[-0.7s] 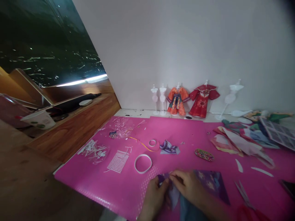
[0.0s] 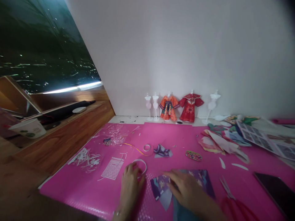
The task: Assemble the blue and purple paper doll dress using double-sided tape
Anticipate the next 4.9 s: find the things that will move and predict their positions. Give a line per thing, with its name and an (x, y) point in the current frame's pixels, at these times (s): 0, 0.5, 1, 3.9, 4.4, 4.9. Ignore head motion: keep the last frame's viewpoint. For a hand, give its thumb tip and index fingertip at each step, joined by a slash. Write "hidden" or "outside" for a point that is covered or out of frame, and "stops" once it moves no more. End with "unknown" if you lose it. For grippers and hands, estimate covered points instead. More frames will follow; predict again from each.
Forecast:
large white tape roll: (140, 167) (150, 173) outside outside outside outside
red-handled scissors: (233, 201) (232, 201) hidden hidden outside hidden
blue and purple paper doll dress: (180, 206) (186, 198) stops
left hand: (142, 175)/(143, 174) (150, 180)/(150, 185) outside outside outside outside
right hand: (170, 182)/(161, 174) (234, 205)/(229, 198) unknown

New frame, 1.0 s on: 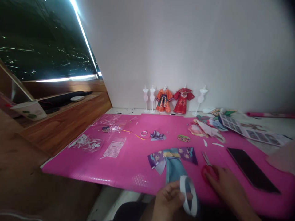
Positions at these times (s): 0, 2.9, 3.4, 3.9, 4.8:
large white tape roll: (189, 195) outside outside outside outside
left hand: (185, 196)/(184, 184) outside outside outside outside

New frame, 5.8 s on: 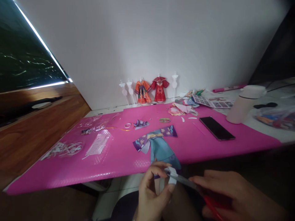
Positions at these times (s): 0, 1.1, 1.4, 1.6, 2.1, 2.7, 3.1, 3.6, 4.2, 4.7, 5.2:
large white tape roll: (168, 180) (162, 181) (133, 143) (124, 134) (122, 135) (120, 137) stops
red-handled scissors: (202, 193) (201, 189) (199, 182) (198, 178) (190, 174) (183, 171) (183, 171) (196, 139) (193, 136) (197, 138) (197, 138)
small white tape piece: hidden (171, 170) (173, 167) (174, 165) (169, 162) (163, 161) (163, 159) (160, 140) (155, 134) (150, 131) (149, 138)
left hand: (172, 184)/(166, 180) (167, 184)/(161, 178) (135, 146)/(134, 143) (128, 134)/(126, 133) (129, 135)/(128, 134) (158, 160)/(160, 160) (158, 159)/(161, 159) (159, 138)/(157, 142) (155, 134)/(152, 137) (150, 130)/(148, 133) (142, 135)/(144, 136)
right hand: (205, 205)/(190, 190) (204, 197)/(191, 179) unknown

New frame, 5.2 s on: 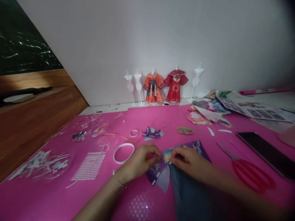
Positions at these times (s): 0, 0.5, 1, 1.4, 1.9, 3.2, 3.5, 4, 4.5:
small white tape piece: (170, 162) (165, 162) (164, 164) (167, 164) (165, 162) (169, 167) (167, 167) stops
left hand: (159, 157)/(162, 159) (158, 165)/(164, 166) (160, 166)/(165, 165) (158, 166)/(165, 164) (157, 167)/(166, 166) (160, 167)/(167, 166) stops
right hand: (173, 158)/(173, 163) (167, 160)/(168, 165) (168, 163)/(166, 167) (173, 164)/(170, 167) (169, 160)/(168, 163) (171, 164)/(174, 169) (169, 163)/(172, 169) stops

